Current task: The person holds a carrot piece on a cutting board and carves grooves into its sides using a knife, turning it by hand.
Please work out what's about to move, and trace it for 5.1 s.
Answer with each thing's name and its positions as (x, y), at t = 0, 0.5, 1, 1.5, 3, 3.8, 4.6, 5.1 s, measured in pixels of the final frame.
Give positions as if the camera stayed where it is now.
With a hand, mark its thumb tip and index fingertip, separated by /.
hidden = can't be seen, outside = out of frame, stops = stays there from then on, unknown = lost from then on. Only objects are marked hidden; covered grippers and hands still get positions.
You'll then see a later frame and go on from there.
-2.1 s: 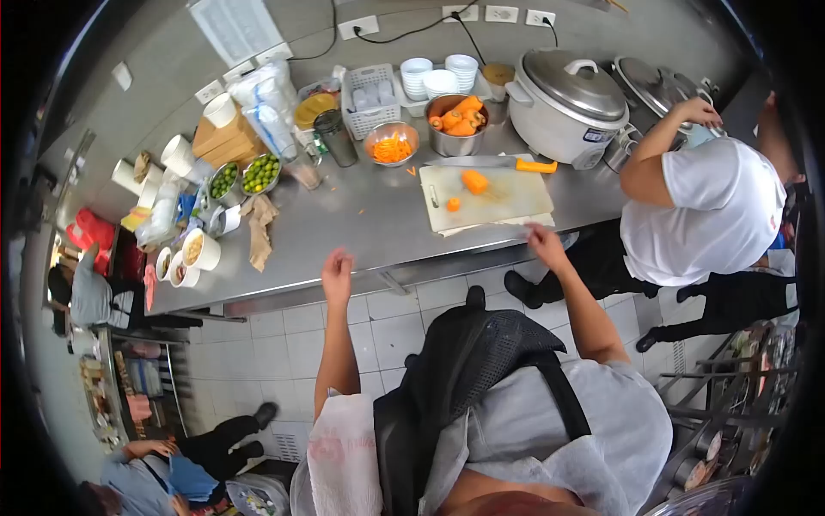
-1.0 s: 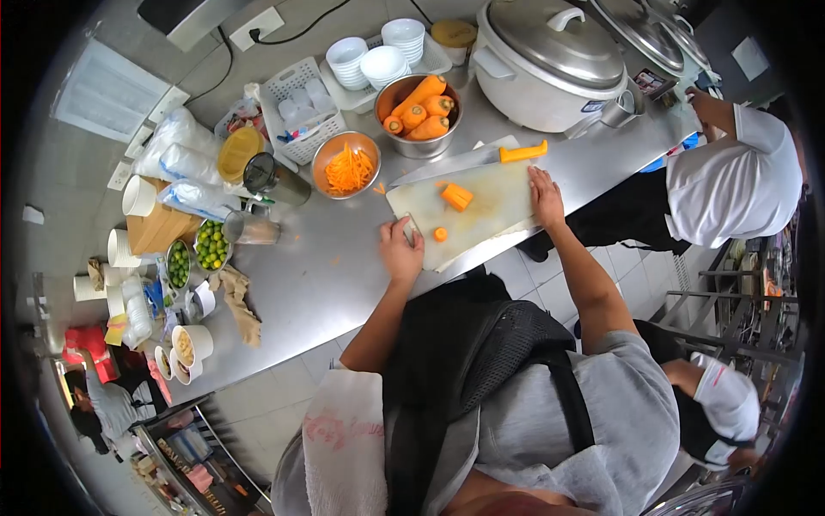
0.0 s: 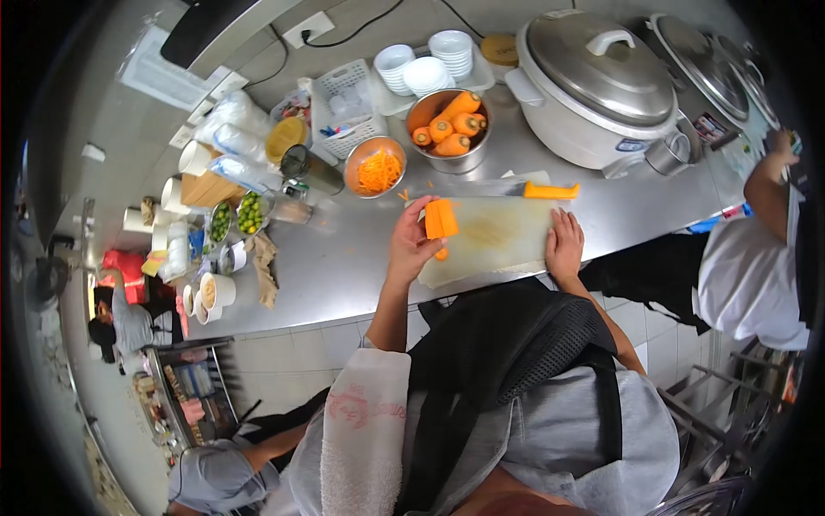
thick peeled carrot piece: (441, 218) (415, 222) (404, 226) (399, 231) (466, 228) (486, 228) stops
large knife with orange handle: (505, 188) (505, 188) (505, 188) (505, 188) (536, 233) (535, 252) (517, 242) (492, 234)
left hand: (448, 241)/(428, 196) (398, 234)/(413, 213) (417, 244)/(389, 210) (415, 247)/(388, 219) (475, 242)/(466, 208) (448, 228)/(443, 215) (485, 250)/(485, 229) (479, 246)/(486, 238)
right hand: (550, 233)/(552, 211) (551, 230)/(554, 210) (550, 230)/(554, 210) (550, 231)/(554, 210) (559, 277)/(564, 267) (534, 299)/(542, 288) (525, 293)/(527, 280) (505, 282)/(508, 265)

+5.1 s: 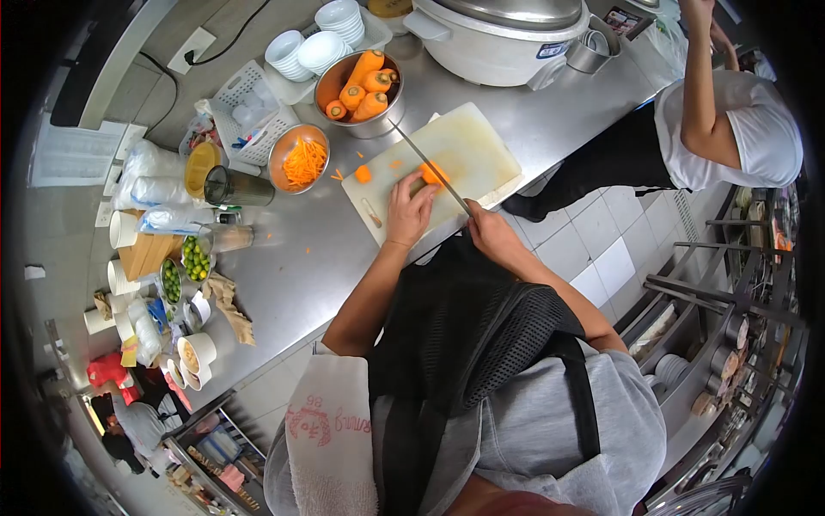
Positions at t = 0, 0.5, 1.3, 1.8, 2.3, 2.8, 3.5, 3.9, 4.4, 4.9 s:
thick peeled carrot piece: (432, 174) (434, 174) (432, 175) (423, 176) (417, 179) (420, 182) (436, 190) stops
large knife with orange handle: (441, 178) (440, 181) (442, 181) (442, 180) (441, 181) (464, 183) (466, 176) (474, 165) (480, 151) (474, 169)
left hand: (431, 196)/(435, 185) (428, 195)/(433, 185) (434, 196)/(434, 181) (434, 194)/(433, 180) (434, 194)/(430, 179) (435, 196)/(430, 183) (370, 214)/(347, 195) (375, 210)/(352, 206) (369, 217)/(352, 209) (338, 239)/(324, 231)
right hand: (471, 221)/(467, 203) (471, 225)/(467, 204) (469, 221)/(471, 211) (474, 219)/(474, 213) (475, 215)/(477, 211) (477, 219)/(482, 217) (485, 213)/(490, 208) (490, 200)/(494, 196) (504, 183)/(504, 185) (499, 198)/(498, 200)

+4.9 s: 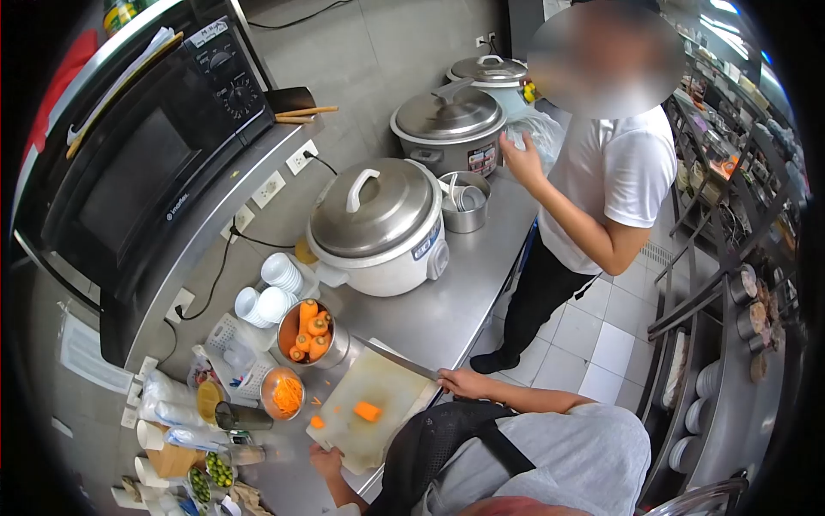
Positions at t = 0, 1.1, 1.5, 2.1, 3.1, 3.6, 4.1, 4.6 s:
thick peeled carrot piece: (367, 412) (332, 444) (340, 437) stops
large knife with orange handle: (412, 366) (398, 413) (403, 415) (377, 426) (375, 429) (372, 429) stops
left hand: (334, 447)/(321, 443) (359, 439)/(335, 426) (367, 434)/(343, 423) (365, 436)/(347, 425) (366, 436)/(349, 425) (365, 436)/(349, 425) (364, 434)/(342, 426) (365, 434)/(344, 437)
right hand: (438, 381)/(442, 381) (428, 435)/(433, 433) (421, 432)/(422, 426) (387, 437)/(368, 409) (386, 441)/(366, 415) stops

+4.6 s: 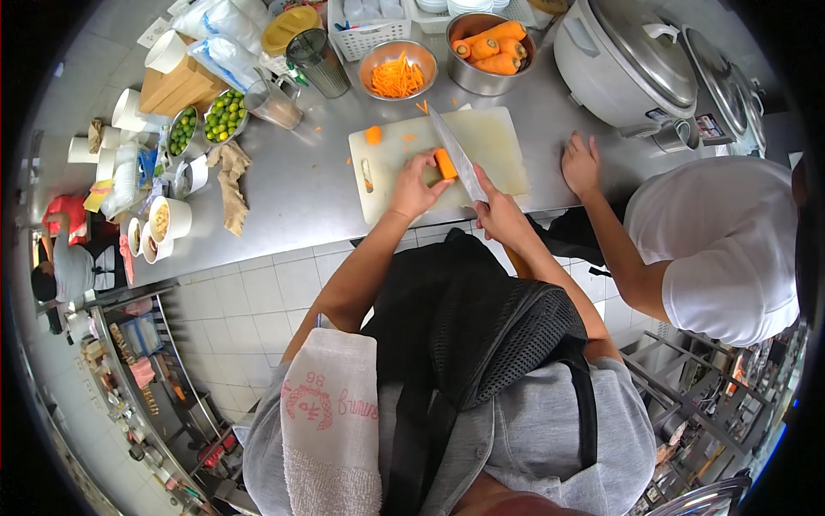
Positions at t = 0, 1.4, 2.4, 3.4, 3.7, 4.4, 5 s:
large knife with orange handle: (469, 181) (508, 194) (474, 187) (468, 181) (467, 180) (467, 180) (475, 186)
left hand: (450, 181)/(429, 165) (440, 184)/(434, 146) (450, 184)/(446, 152) (449, 183)/(430, 167) (449, 183)/(434, 163) (450, 183)/(430, 170) (449, 184)/(436, 156)
right hand: (477, 206)/(478, 165) (510, 225)/(517, 184) (477, 209)/(479, 172) (478, 208)/(478, 168) stops

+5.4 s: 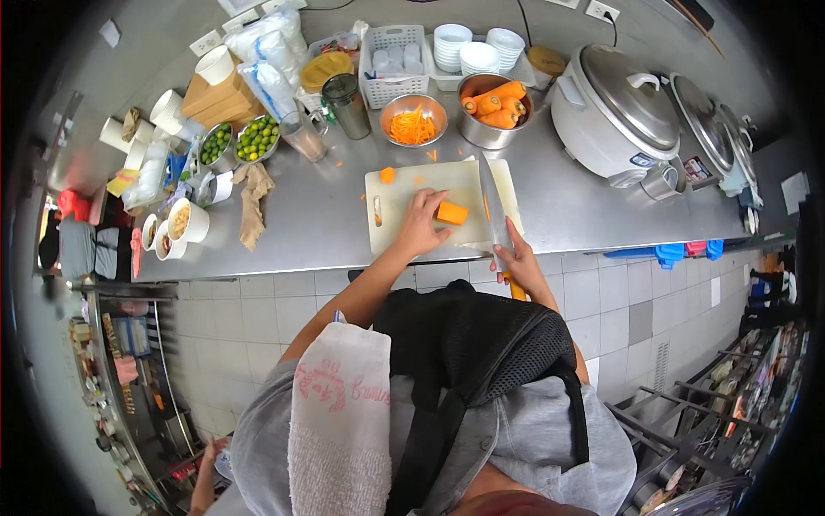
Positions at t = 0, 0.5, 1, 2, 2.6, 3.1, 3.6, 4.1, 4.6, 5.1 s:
thick peeled carrot piece: (451, 213) (458, 205) (454, 204) (454, 204) (454, 205) (459, 199) (459, 199) (462, 197) (473, 205) (475, 205)
large knife with orange handle: (499, 224) (485, 229) (478, 229) (478, 229) (476, 224) (479, 209) (508, 229) (506, 236) stops
left hand: (453, 228)/(444, 193) (458, 226)/(449, 189) (458, 222)/(449, 190) (458, 222)/(450, 191) (456, 221)/(448, 190) (472, 204)/(469, 206) (417, 127)/(414, 112) (458, 215)/(456, 180) (469, 220)/(460, 193) (469, 212)/(462, 193)
right hand: (496, 249)/(505, 217) (485, 252)/(492, 220) (481, 250)/(485, 217) (482, 252)/(485, 220) (478, 243)/(483, 210) (487, 251)/(492, 215) (509, 266)/(520, 236) (508, 274)/(516, 245) stops

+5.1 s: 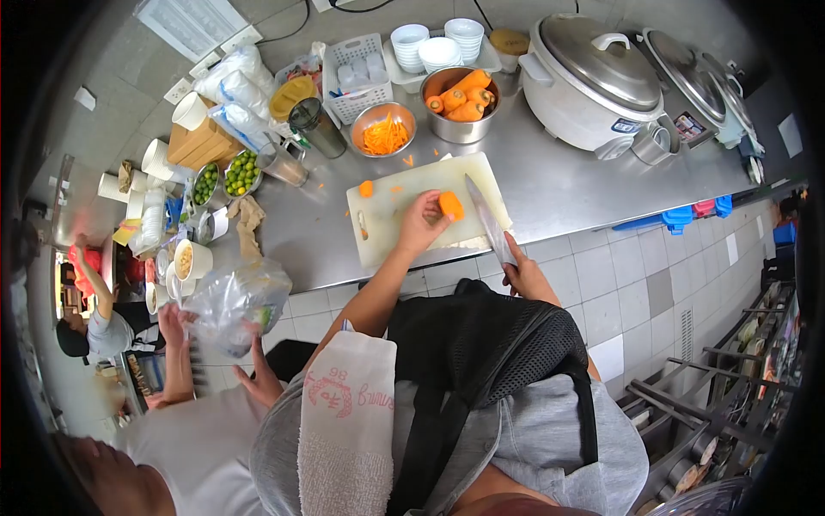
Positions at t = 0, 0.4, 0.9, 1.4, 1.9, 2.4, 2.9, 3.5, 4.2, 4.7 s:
large knife with orange handle: (494, 231) (482, 218) (464, 208) (459, 208) (456, 209) (456, 207) (456, 209) (455, 207) (481, 199) (475, 222)
right hand: (505, 268)/(506, 234) (498, 261)/(496, 221) (488, 255)/(476, 208) (485, 259)/(472, 212) (480, 263)/(471, 218) (481, 265)/(471, 217) (483, 266)/(472, 217) (484, 258)/(471, 212) (492, 221)/(491, 183) (478, 237)/(478, 204)

